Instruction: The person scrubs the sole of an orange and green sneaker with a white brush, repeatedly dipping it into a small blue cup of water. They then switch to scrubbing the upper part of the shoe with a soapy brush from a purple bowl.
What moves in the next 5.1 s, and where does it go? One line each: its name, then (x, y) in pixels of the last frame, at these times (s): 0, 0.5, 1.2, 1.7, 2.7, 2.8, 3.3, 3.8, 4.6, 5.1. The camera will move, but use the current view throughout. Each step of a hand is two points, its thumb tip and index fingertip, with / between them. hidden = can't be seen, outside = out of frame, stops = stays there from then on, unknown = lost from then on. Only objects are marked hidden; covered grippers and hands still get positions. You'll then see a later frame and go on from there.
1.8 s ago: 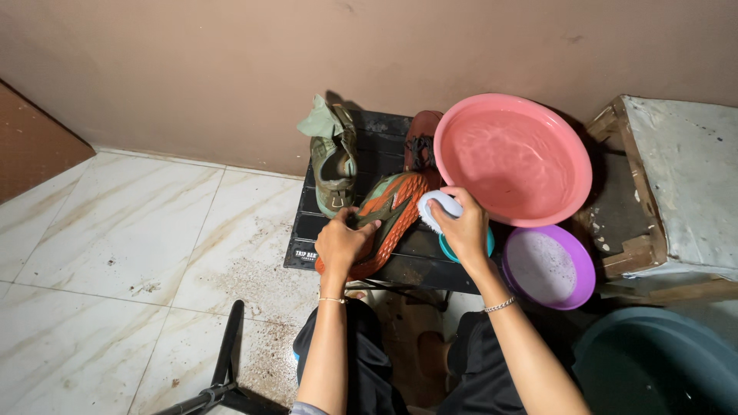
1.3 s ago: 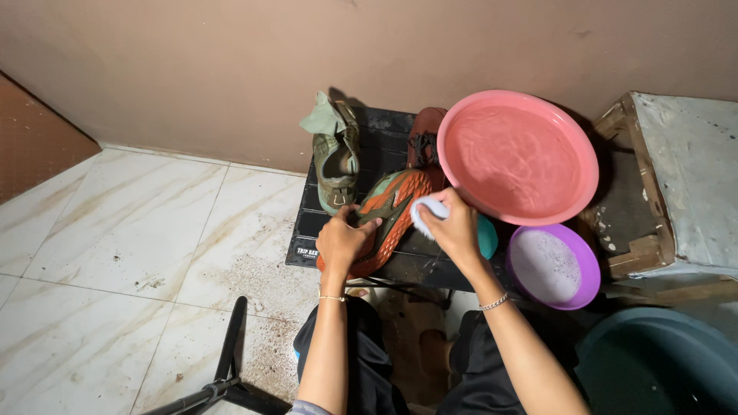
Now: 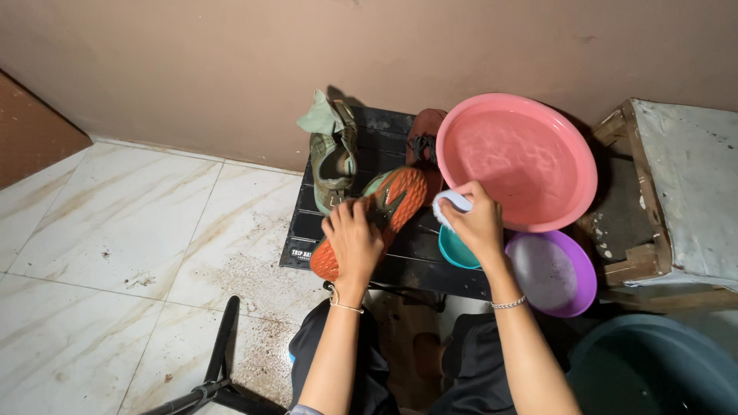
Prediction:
green sneaker with orange sole: (369, 222) (368, 223) (366, 239) (364, 238) (364, 236) (362, 238) (361, 234) stops
white scrub brush: (452, 206) (464, 226) (438, 207) (434, 214) (446, 203) (428, 220) (436, 225) (414, 255) (422, 264) (422, 264)
left hand: (373, 228)/(364, 204) (391, 245)/(369, 195) (383, 270)/(373, 208) (380, 267)/(375, 209) (380, 267)/(375, 208) (378, 266)/(374, 207) (376, 262)/(370, 204) (372, 255)/(362, 196) (374, 256)/(362, 199) (377, 260)/(368, 201)
right hand: (441, 200)/(456, 193) (448, 219)/(469, 212) (427, 198)/(441, 198) (418, 207)/(429, 207) (433, 195)/(444, 195) (411, 218)/(422, 216) (428, 212)/(437, 216) (404, 250)/(419, 240) (427, 233)/(429, 223) (432, 207)/(432, 205)

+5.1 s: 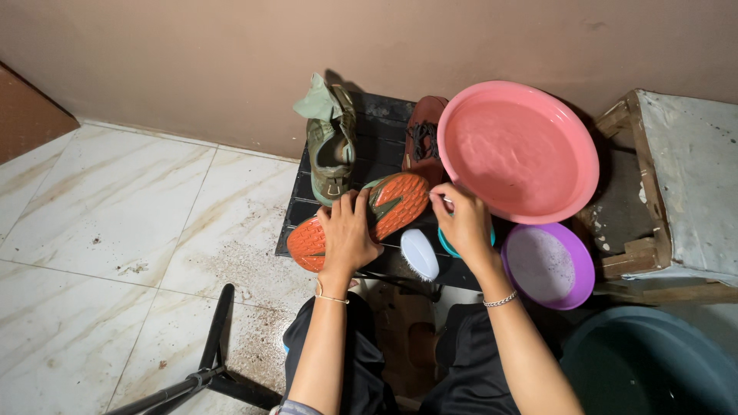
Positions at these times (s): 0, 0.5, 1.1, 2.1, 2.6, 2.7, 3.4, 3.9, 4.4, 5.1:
small thin metal pick: (444, 199) (424, 202) hidden hidden (451, 195) (452, 199) (450, 202) (450, 203) (433, 206) (444, 199)

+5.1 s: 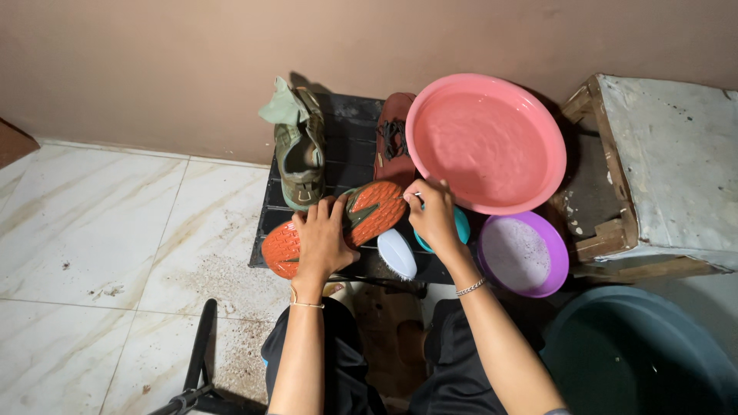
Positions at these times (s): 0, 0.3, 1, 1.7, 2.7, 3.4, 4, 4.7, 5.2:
small thin metal pick: (416, 196) (425, 192) (425, 191) (420, 192) (422, 199) (421, 204) (426, 203) (418, 212) (414, 215)
right hand: (406, 196)/(407, 197) (413, 195)/(413, 196) (417, 190)/(417, 193) (414, 192)/(415, 194) (415, 201)/(416, 203) (413, 203)/(414, 205) (416, 201)/(417, 203) (409, 212)/(412, 214) (405, 216)/(409, 218)

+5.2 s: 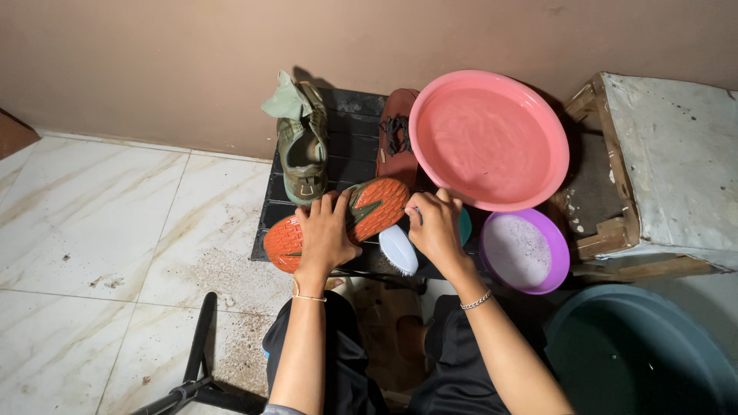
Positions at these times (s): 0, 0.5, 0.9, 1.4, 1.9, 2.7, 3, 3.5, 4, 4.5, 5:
small thin metal pick: (416, 211) (422, 208) (424, 207) (419, 209) (422, 205) (421, 202) (425, 197) (426, 197) (428, 197) (413, 187) (417, 186)
right hand: (407, 212)/(411, 214) (415, 209)/(417, 211) (416, 209)/(419, 211) (408, 212)/(412, 213) (414, 205)/(416, 207) (412, 203)/(414, 205) (416, 199)/(419, 201) (418, 200)/(420, 201) (420, 198)/(421, 200) (406, 186)/(408, 187) (411, 184)/(413, 186)

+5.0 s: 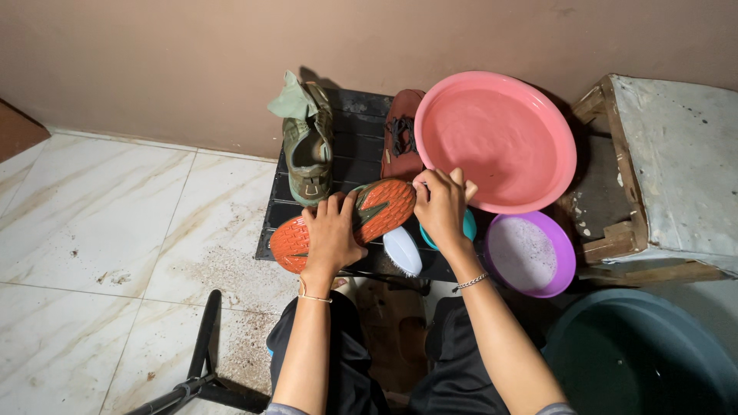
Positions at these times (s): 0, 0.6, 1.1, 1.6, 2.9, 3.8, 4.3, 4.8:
small thin metal pick: (422, 187) hidden hidden (432, 185) (417, 208) (413, 214) (418, 212) (423, 204)
right hand: (416, 185)/(418, 187) (414, 185)/(417, 187) (412, 183)/(415, 185) (422, 185)/(424, 188) (406, 211)/(410, 210) (405, 215)/(408, 217) (406, 214)/(410, 213) (414, 204)/(418, 205)

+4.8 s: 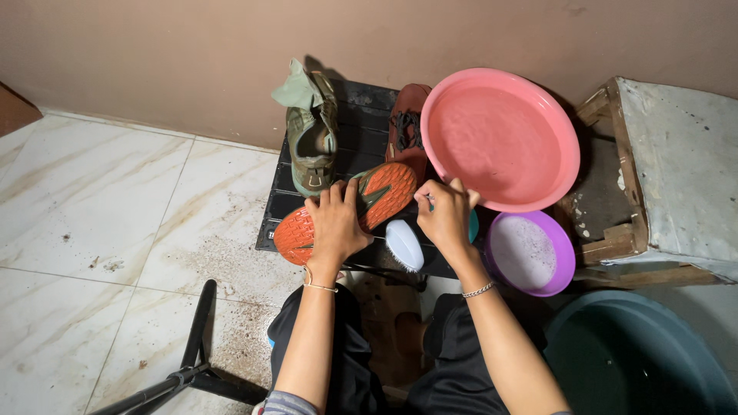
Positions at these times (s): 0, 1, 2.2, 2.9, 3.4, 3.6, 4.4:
green sneaker with orange sole: (346, 213) (350, 216) (358, 213) (360, 210) stops
white scrub brush: (405, 246) (400, 244) (385, 234) (382, 245) (399, 216) (386, 248) (389, 232)
small thin metal pick: (427, 199) hidden hidden (408, 215) (408, 215) (408, 215) hidden
left hand: (366, 241)/(354, 180) (363, 255)/(338, 192) (362, 214)/(334, 206) (362, 209)/(335, 207) stops
right hand: (418, 198)/(422, 200) (393, 240)/(407, 225) (370, 242)/(382, 229) (367, 259)/(376, 244) (385, 220)/(397, 213) (374, 260)/(380, 247) (374, 242)/(381, 227)

